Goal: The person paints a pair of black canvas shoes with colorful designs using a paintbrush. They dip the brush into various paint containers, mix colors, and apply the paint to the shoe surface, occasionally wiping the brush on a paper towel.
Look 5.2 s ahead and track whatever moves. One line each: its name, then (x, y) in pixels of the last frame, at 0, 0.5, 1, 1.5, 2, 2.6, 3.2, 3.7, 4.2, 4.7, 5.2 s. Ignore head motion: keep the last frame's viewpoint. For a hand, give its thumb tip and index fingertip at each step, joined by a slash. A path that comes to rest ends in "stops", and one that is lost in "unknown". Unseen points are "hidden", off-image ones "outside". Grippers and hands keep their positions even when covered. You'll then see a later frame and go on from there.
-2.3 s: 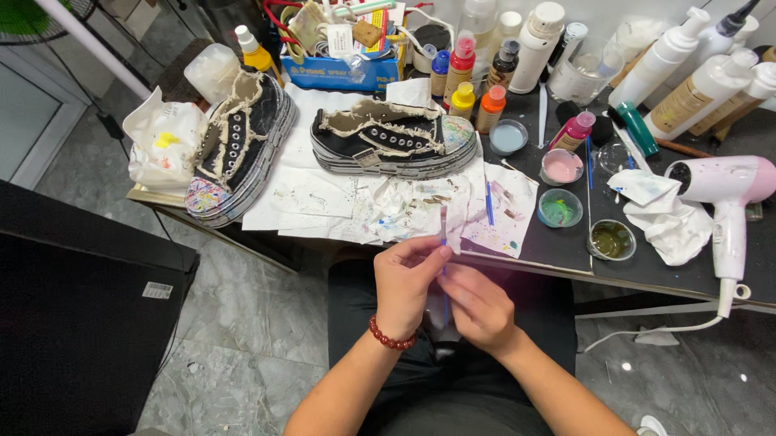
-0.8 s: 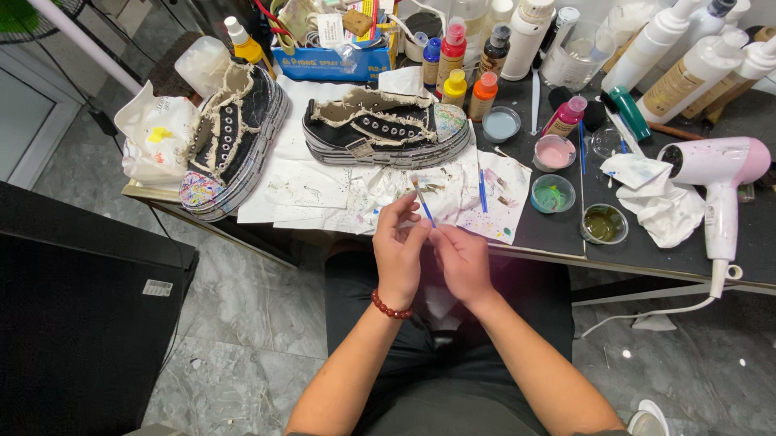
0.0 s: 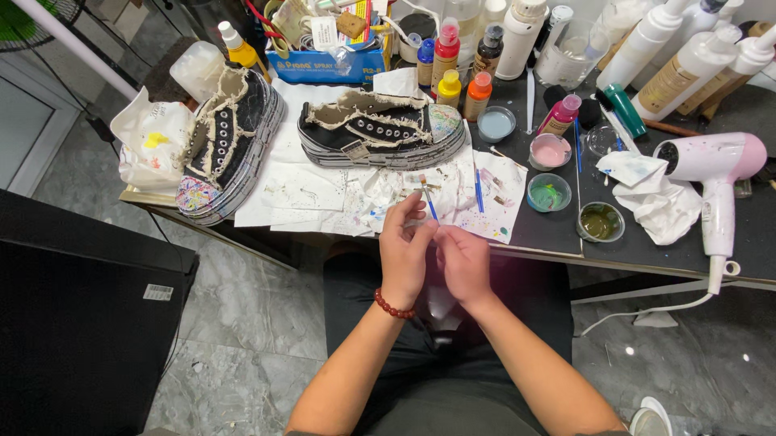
blue-handled flat paintbrush: (433, 211) (435, 209) (439, 209) (434, 209) (435, 205) (413, 203) (528, 192) (720, 201) outside (672, 270) (635, 284)
crumpled white tissue: (661, 212) (661, 212) (661, 212) (661, 212) (661, 212) (661, 212) (661, 212) (661, 212) (697, 238) (583, 326) (524, 384)
left hand: (432, 225)/(419, 195) (437, 218)/(430, 191) (436, 221)/(431, 196) (432, 217)/(427, 191) (420, 219)/(418, 205) (393, 207)/(398, 186) (355, 247)/(353, 228) (420, 274)/(418, 254) (459, 287)/(458, 269) (566, 330)/(573, 263) (528, 384)/(519, 357)
right hand: (440, 231)/(429, 240) (442, 230)/(428, 236) (447, 226)/(434, 239) (443, 228)/(435, 245) (439, 216)/(433, 236) (420, 216)/(419, 232) (534, 207)/(526, 207) (721, 218)/(695, 226) outside (672, 300)/(634, 308) (642, 296)/(607, 311)

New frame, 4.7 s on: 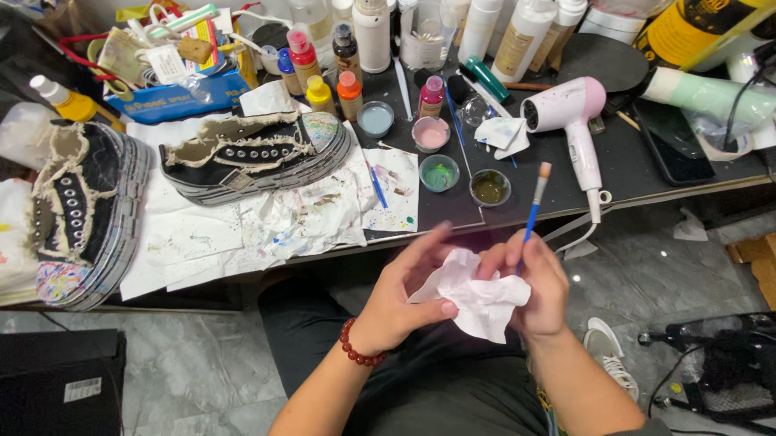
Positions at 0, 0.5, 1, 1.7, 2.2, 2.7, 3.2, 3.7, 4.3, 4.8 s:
blue-handled flat paintbrush: (532, 219) (506, 242) (484, 253) (482, 250) (481, 253) (472, 260) (478, 274) (602, 215) (541, 155) (495, 136)
crumpled white tissue: (477, 294) (398, 385) (385, 337) (371, 289) (384, 302) (395, 315) (406, 326) (544, 214) (518, 171) (518, 171)
left hand: (451, 308)/(443, 242) (395, 386)/(378, 364) unknown
right hand: (539, 246)/(514, 263) (514, 251)/(491, 274) (493, 265)/(476, 289) (492, 262)/(479, 282) (490, 264)/(476, 286) (481, 270)/(468, 292) (486, 286)/(468, 304) (579, 232)/(563, 241) (546, 164)/(550, 166) (521, 147)/(516, 134)

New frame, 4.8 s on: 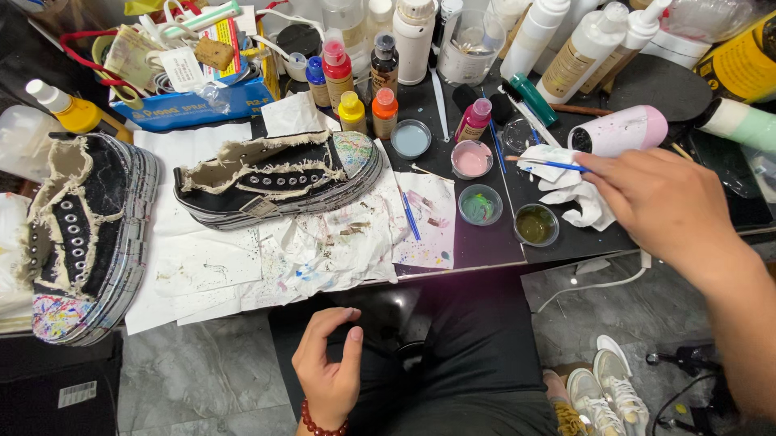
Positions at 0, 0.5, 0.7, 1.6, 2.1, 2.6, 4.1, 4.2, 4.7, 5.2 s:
blue-handled flat paintbrush: (560, 166) (494, 145) (484, 142) (470, 145) (510, 139) (498, 147) (490, 221) (482, 243) (470, 284) (463, 290)
black canvas shoe: (278, 179) (278, 179) (278, 179) (278, 179) (278, 179) (278, 179) (278, 179) (278, 179) (274, 178) (254, 181)
left hand: (357, 328)/(350, 314) (351, 333)/(344, 323) (351, 335)/(344, 324) (352, 338)/(347, 325) (350, 350)/(346, 338) (354, 367)/(349, 354) (192, 170)/(186, 173) (219, 141)/(211, 160) (184, 180)/(190, 161) (149, 155)/(157, 141)
right hand: (592, 182)/(586, 165) (522, 139)/(520, 137) (512, 135)/(513, 133) (501, 141)/(495, 139) (548, 144)/(537, 134) (525, 156)/(528, 146) (502, 242)/(495, 234) (494, 262)/(486, 254) (486, 302)/(471, 293) (479, 306)/(463, 300)

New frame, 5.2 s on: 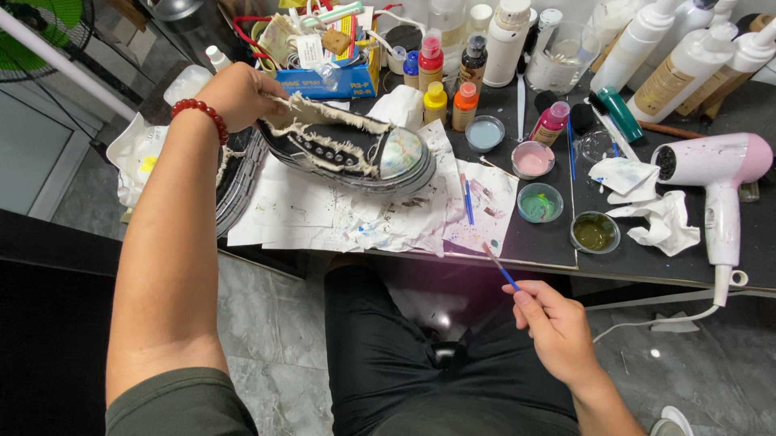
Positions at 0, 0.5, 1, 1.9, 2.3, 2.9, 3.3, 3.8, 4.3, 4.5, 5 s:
blue-handled flat paintbrush: (508, 277) (489, 283) (460, 258) (408, 252) (410, 248) (411, 234) (414, 225) (410, 210) (401, 216) (409, 219) (426, 238)
black canvas shoe: (346, 145) (343, 163) (343, 152) stops
left hand: (276, 108)/(284, 99) (293, 113)/(302, 106) (285, 154)/(279, 145) (388, 265)/(393, 246) (386, 269)/(381, 244) (404, 257)/(394, 217) (412, 254)/(396, 227) (399, 225)/(390, 189) (383, 223)/(381, 197) (359, 234)/(352, 215) (374, 246)/(377, 231)
right hand: (520, 295)/(506, 288) (502, 300)/(493, 290) (466, 271)/(464, 261) (414, 263)/(415, 257) (417, 263)/(417, 257) (416, 253)/(415, 249) (421, 242)/(421, 240) (415, 229)/(417, 226) (407, 232)/(410, 237) (414, 230)/(416, 233) (429, 257)/(428, 261)

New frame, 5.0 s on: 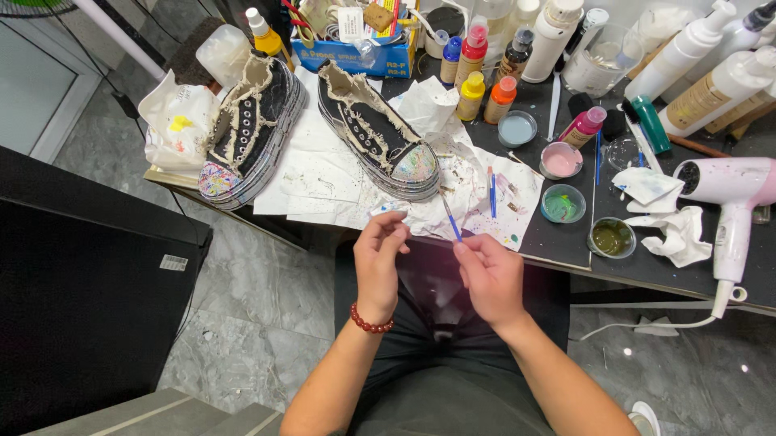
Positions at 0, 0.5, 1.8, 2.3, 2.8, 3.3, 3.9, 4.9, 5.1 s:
blue-handled flat paintbrush: (455, 226) (438, 242) (479, 258) (510, 263) (527, 262) (507, 270) (507, 278) (508, 283) (507, 285)
black canvas shoe: (377, 133) (377, 133) (377, 133) (377, 133) (381, 133) (360, 126) (357, 113) (364, 122) (372, 126)
left hand: (402, 230)/(406, 214) (430, 247)/(429, 220) (375, 238)/(388, 228) (331, 192)/(319, 186) (381, 77)/(359, 92) (343, 69)/(348, 83) (329, 47)/(320, 74) (343, 61)/(341, 77) (346, 60)/(342, 72)
right hand: (457, 246)/(454, 249) (441, 257)/(443, 253) (483, 278)/(476, 275) (512, 279)/(504, 276) (530, 278)/(520, 276) (514, 286)/(503, 285) (515, 294)/(504, 294) (517, 301)/(506, 301) (516, 302)/(505, 302)

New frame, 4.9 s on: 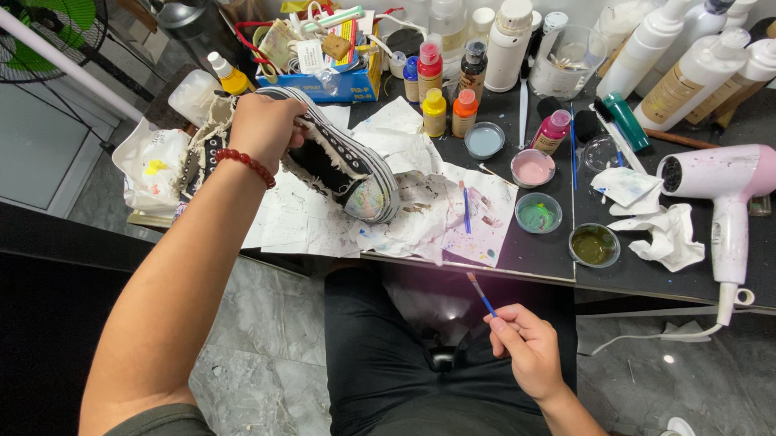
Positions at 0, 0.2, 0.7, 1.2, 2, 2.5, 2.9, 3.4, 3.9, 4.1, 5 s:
blue-handled flat paintbrush: (487, 304) (487, 306) (488, 303) (500, 305) (685, 250) (684, 254) (675, 262) (625, 164) (636, 178) (649, 220) (521, 327)
crumpled white tissue: (661, 236) (661, 236) (661, 236) (661, 236) (661, 236) (661, 236) (661, 236) (700, 205) (717, 247) (707, 246) (707, 246)
black canvas shoe: (332, 155) (343, 157) (352, 155) (352, 152) (350, 144) stops
red paint bottle: (429, 73) (429, 73) (429, 73) (429, 73) (436, 68) (426, 46) (476, 214) (456, 308) (452, 307) (468, 297) (479, 323)
small cup of olive-green paint: (594, 246) (594, 246) (594, 246) (594, 246) (594, 246) (594, 246) (594, 246) (594, 178) (608, 185) stops
left hand: (303, 102)/(304, 116) (310, 99)/(308, 110) (328, 88)/(327, 103) (327, 79)/(327, 96) (434, 69)/(439, 27) (419, 14)/outside (473, 190)/(482, 165) (456, 308)/(450, 288) (454, 307)/(450, 288) (464, 293)/(460, 273) (459, 270)/(486, 279)
right hand: (496, 322)/(486, 322) (496, 322)/(486, 323) (495, 317)/(484, 315) (505, 317)/(493, 311) (671, 258)/(662, 254) (672, 266)/(659, 262) (621, 266)/(652, 252) (575, 192)/(622, 169) (587, 205)/(634, 171) (580, 238)/(619, 211) (486, 341)/(485, 304)

